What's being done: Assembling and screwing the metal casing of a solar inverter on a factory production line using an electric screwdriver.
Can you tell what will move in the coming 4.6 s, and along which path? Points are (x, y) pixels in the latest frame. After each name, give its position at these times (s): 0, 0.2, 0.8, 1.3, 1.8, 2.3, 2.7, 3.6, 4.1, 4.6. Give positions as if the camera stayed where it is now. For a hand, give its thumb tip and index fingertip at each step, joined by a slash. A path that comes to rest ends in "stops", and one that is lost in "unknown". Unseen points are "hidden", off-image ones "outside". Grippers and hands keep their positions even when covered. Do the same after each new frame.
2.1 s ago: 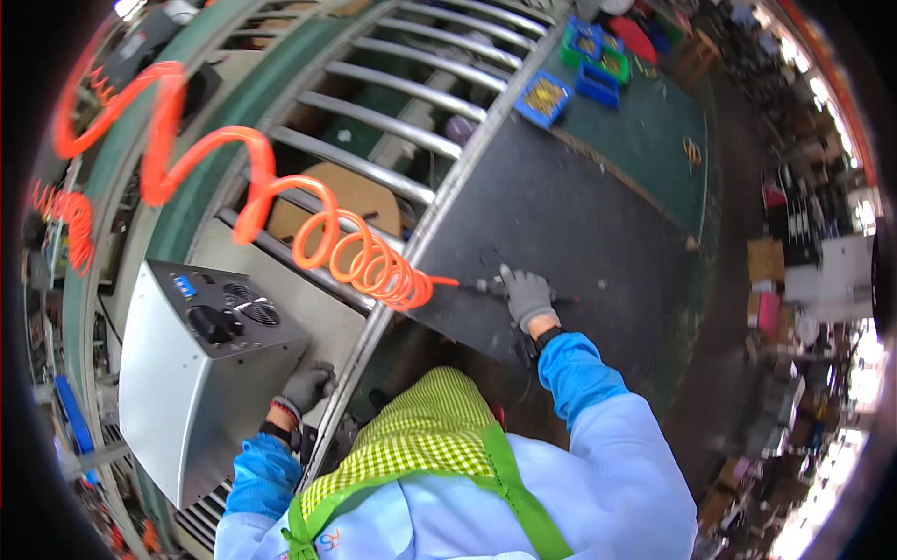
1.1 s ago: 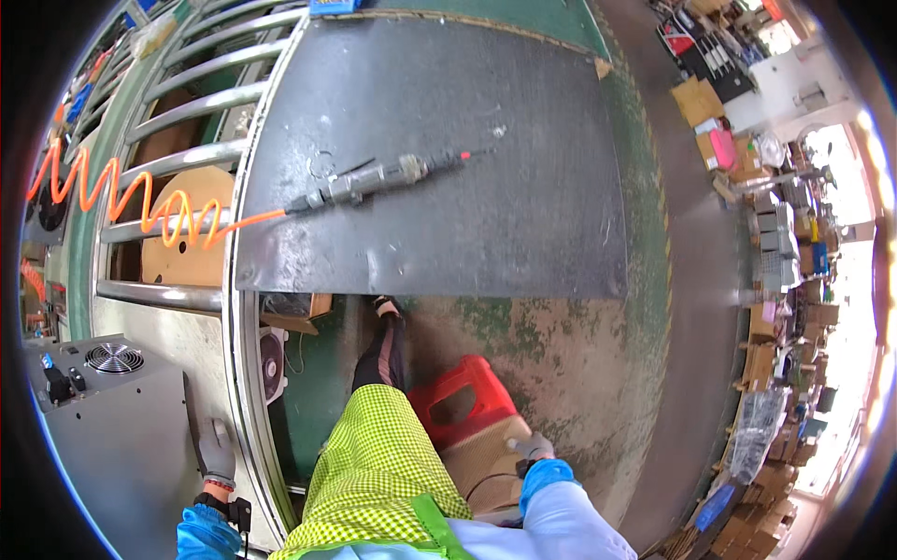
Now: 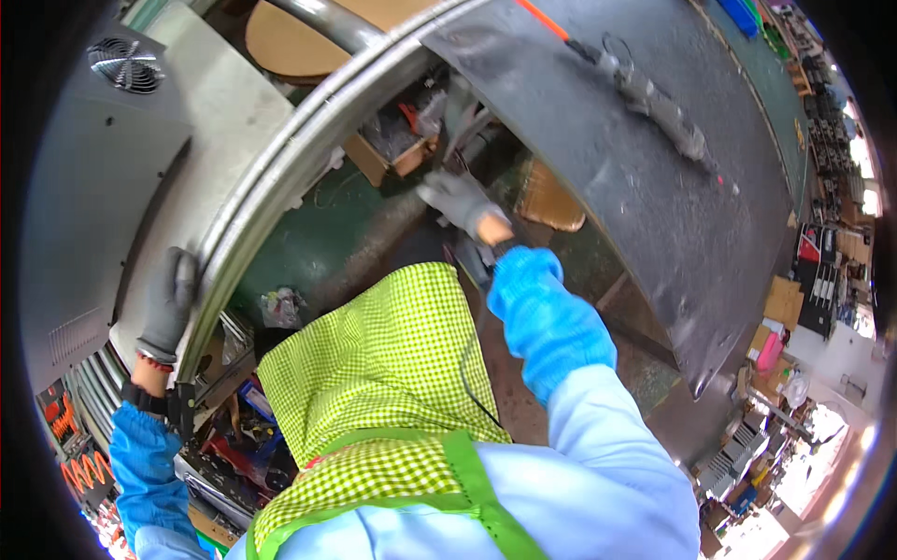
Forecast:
small grey-blue plastic parts bin: hidden hidden hidden hidden hidden hidden (409, 114) (207, 514) (261, 537) hidden
left hand: (190, 263)/(189, 261) (178, 264)/(176, 267) (184, 291)/(179, 291) (183, 317)/(181, 329) (185, 327)/(185, 342) (184, 330)/(181, 344) (185, 300)/(185, 305) (216, 506)/(210, 496) (279, 531)/(271, 529) outside
right hand: (421, 193)/(427, 183) (378, 179)/(393, 177) (384, 115)/(390, 98) (415, 87)/(427, 77) (386, 113)/(400, 102) (375, 134)/(393, 118) (411, 159)/(425, 138) (251, 513)/(250, 518) (257, 526)/(257, 537) (186, 369)/(147, 358)

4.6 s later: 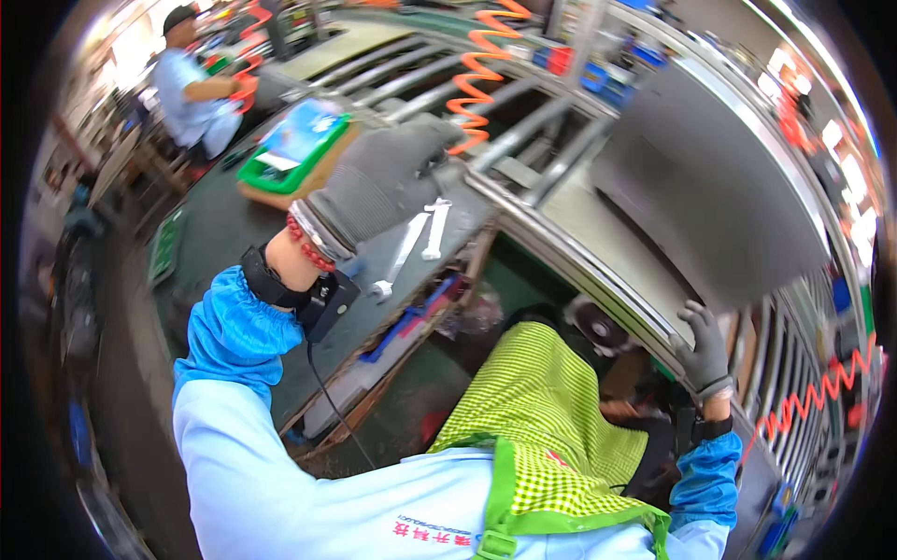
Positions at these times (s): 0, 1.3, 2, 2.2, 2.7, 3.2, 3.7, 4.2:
grey pneumatic screwdriver with red-collared bit: hidden (760, 492) (756, 349) (744, 337) (770, 389) (774, 365) stops
left hand: (450, 168)/(459, 132) (689, 291)/(693, 285) (738, 328)/(751, 319) (742, 326)/(754, 324) (769, 351)/(796, 353) (801, 302)/(798, 307) (798, 305)/(797, 306) (794, 281)/(793, 296)
right hand: (676, 340)/(685, 313) (748, 490)/(766, 475) (745, 425)/(754, 402) (722, 418)/(752, 384) (754, 411)/(746, 400) (763, 391)/(751, 385) (760, 391)/(750, 387) (802, 379)/(776, 368)

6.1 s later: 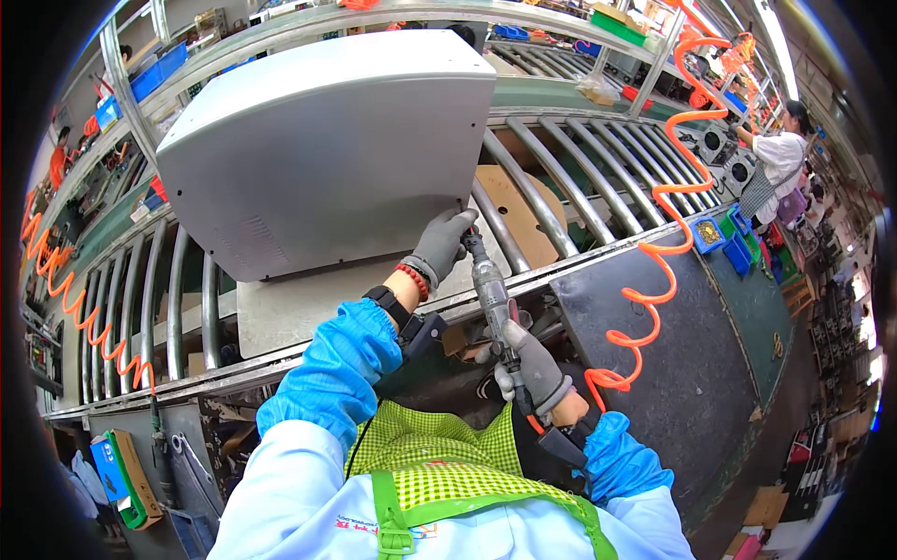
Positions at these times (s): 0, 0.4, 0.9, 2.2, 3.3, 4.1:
grey pneumatic screwdriver with red-collared bit: (493, 301) (493, 304) (491, 304) (439, 341) (447, 333) (451, 334)
left hand: (470, 214)/(476, 218) (467, 208)/(474, 212) (450, 200)/(464, 208) (432, 261)/(433, 264) (435, 259)/(434, 262) (428, 244)/(430, 249)
right hand: (507, 325)/(489, 340) (517, 314)/(483, 333) (523, 310)/(478, 333) (437, 367)/(434, 370) (450, 350)/(444, 355) (457, 352)/(447, 357)

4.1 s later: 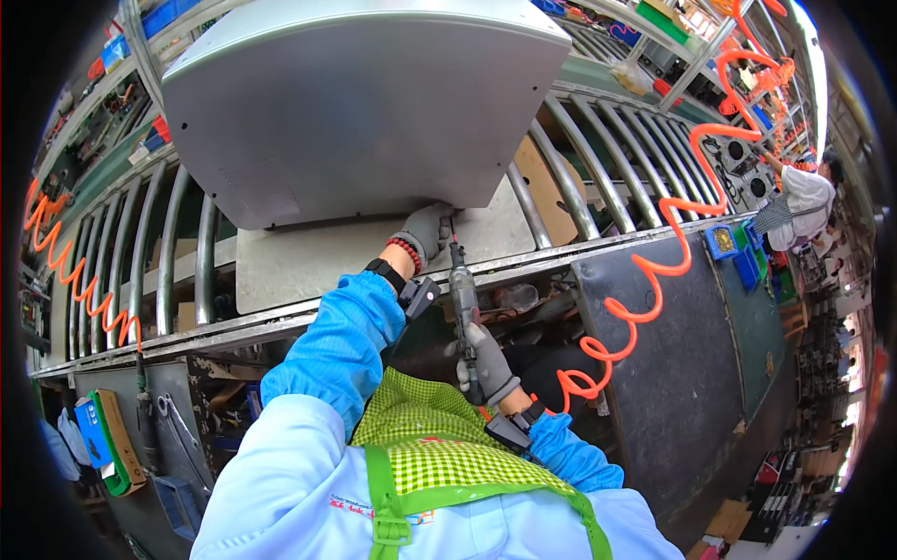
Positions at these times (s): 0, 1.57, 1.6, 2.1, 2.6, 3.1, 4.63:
grey pneumatic screwdriver with red-collared bit: (465, 305) (388, 311) (387, 310) (373, 313) (374, 312) (368, 312) (374, 318)
left hand: (449, 207)/(451, 212) (370, 223)/(371, 220) (370, 224)/(369, 220) (368, 220)/(372, 220) (354, 217)/(366, 217) (354, 221)/(368, 217) (225, 231)/(224, 216)
right hand: (470, 326)/(457, 329) (385, 334)/(386, 336) (385, 334)/(385, 337) (384, 325)/(365, 341) (385, 323)/(364, 338) (378, 324)/(358, 342) (383, 354)/(379, 349)

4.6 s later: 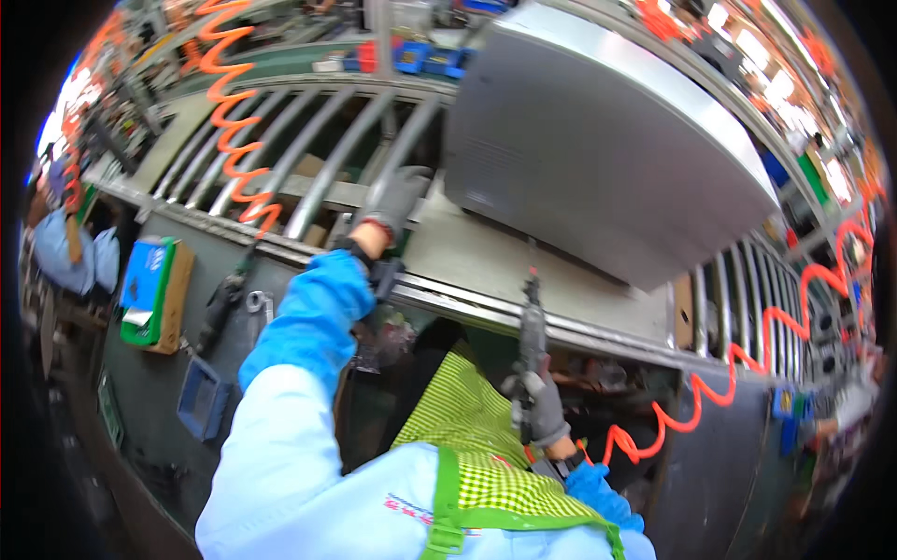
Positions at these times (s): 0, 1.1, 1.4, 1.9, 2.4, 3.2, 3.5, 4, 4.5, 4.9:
grey pneumatic screwdriver with red-collared bit: (533, 340) (579, 372) (551, 345) (541, 304) (536, 295) (527, 299) (532, 300) (593, 283) (594, 279) (594, 276)
left hand: (428, 189)/(432, 174) (523, 203)/(519, 196) (519, 208)/(518, 202) (553, 205)/(542, 184) (551, 201)/(539, 187) (543, 191)/(550, 203) (553, 190)/(559, 203) (593, 144)/(610, 161) (617, 150)/(621, 157) (618, 153)/(617, 159)
right hand: (527, 374)/(518, 367) (571, 399)/(555, 392) (544, 385)/(539, 373) (535, 340)/(524, 340) (549, 323)/(512, 328) (548, 321)/(499, 319) (551, 324)/(507, 326) (617, 311)/(565, 305) (618, 305)/(566, 300) (629, 301)/(564, 296)

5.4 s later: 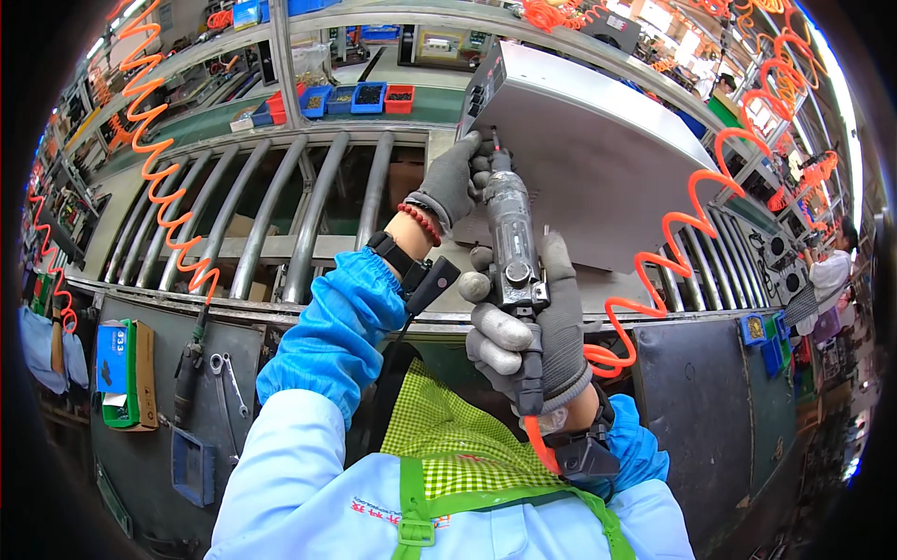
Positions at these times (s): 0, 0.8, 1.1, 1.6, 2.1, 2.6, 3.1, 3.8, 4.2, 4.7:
grey pneumatic screwdriver with red-collared bit: (510, 238) (509, 238) (513, 245) (516, 282) (497, 337) (486, 331) (481, 330) (481, 328) (486, 333) (657, 391)
left hand: (476, 133)/(484, 144) (478, 132)/(474, 130) (484, 117)/(499, 128) (484, 129)/(493, 138) (482, 256)/(490, 266) (483, 258)/(483, 262) (481, 255)/(483, 260) (470, 241)/(479, 248) (478, 249)/(482, 252) (460, 257)/(476, 253)
right hand: (561, 238)/(480, 248) (556, 244)/(477, 254) (561, 251)/(486, 262) (552, 301)/(497, 312) (505, 356)/(491, 362) (489, 348)/(479, 352) (488, 339)/(467, 359) (491, 342)/(467, 355) (494, 352)/(478, 360) (661, 394)/(640, 388)

